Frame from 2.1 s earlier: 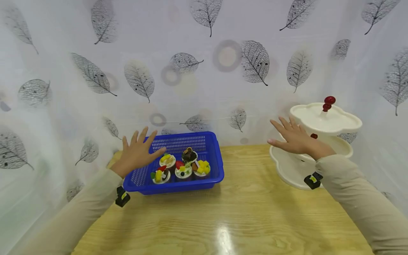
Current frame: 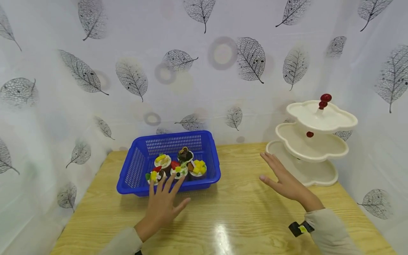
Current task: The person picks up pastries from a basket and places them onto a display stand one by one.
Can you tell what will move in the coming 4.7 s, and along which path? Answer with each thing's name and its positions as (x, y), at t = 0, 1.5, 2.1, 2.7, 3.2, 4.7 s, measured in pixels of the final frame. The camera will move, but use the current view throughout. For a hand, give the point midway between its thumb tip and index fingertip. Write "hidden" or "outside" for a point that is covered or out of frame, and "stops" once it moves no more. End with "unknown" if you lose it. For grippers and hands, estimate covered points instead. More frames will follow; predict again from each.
blue plastic basket: (171, 161) (171, 161) (171, 162) (204, 162) (226, 160) (235, 158)
cup cake with yellow mango topping: (198, 169) (198, 169) (198, 169) (230, 170) (249, 169) (258, 168)
cup cake with strawberry and blueberry topping: (179, 171) (179, 171) (179, 171) (211, 171) (231, 169) (240, 168)
cup cake with chocolate topping: (185, 155) (185, 155) (186, 155) (216, 155) (234, 154) (242, 152)
left hand: (186, 188) (183, 184) (185, 185) (219, 185) (242, 183) (228, 184)
right hand: (261, 165) (253, 172) (254, 171) (260, 170) (273, 170) (277, 163)

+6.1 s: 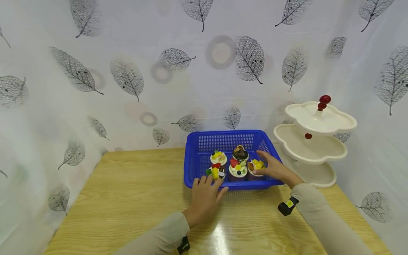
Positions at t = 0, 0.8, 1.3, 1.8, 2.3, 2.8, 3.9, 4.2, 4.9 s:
cup cake with yellow mango topping: (256, 169) (255, 169) (256, 167) (263, 153) (280, 133) (319, 112) (345, 110) (344, 111) (342, 114)
right hand: (254, 161) (257, 171) (259, 169) (264, 153) (281, 130) (319, 109) (349, 105) (349, 107) (346, 109)

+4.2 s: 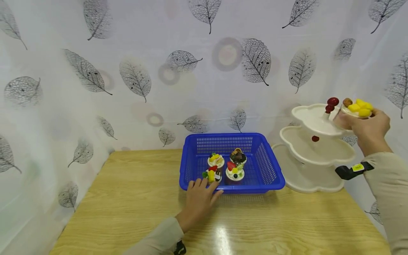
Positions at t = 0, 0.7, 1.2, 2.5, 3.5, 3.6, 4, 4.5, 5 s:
cup cake with strawberry and blueberry topping: (235, 173) (235, 173) (235, 173) (235, 173) (233, 172) (233, 172) (232, 172) (232, 171) (242, 156)
right hand: (358, 110) (355, 111) (356, 112) (252, 155) (239, 174) (239, 174) (237, 174) (238, 172) (249, 158)

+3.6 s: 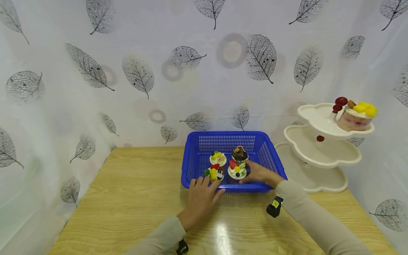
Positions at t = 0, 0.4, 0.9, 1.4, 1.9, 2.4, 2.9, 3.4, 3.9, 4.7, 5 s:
cup cake with strawberry and blueberry topping: (237, 172) (237, 172) (237, 171) (249, 156) (270, 135) (299, 118) (332, 110) (340, 112) (336, 115) stops
right hand: (241, 172) (240, 172) (240, 171) (252, 157) (274, 133) (305, 118) (336, 109) (342, 112) (340, 114) stops

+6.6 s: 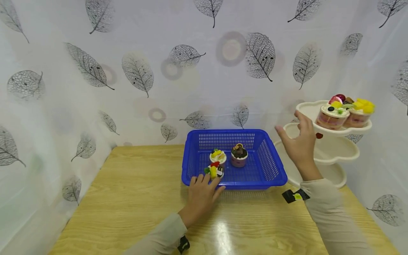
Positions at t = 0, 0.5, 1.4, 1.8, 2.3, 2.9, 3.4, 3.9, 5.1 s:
cup cake with chocolate topping: (238, 155) (238, 155) (239, 155) (238, 156) (237, 158) (240, 154) (259, 140) (285, 138) (310, 143)
right hand: (286, 119) (248, 142) (241, 155) (241, 157) (239, 159) (241, 154) (262, 139) (290, 137) (312, 144)

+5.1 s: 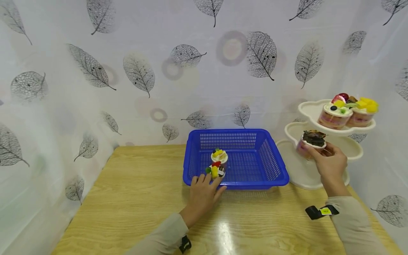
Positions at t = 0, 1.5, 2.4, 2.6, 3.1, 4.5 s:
cup cake with chocolate topping: (312, 143) (321, 145) stops
right hand: (314, 143) (321, 145) (332, 146) (319, 146) (246, 157) (219, 172)

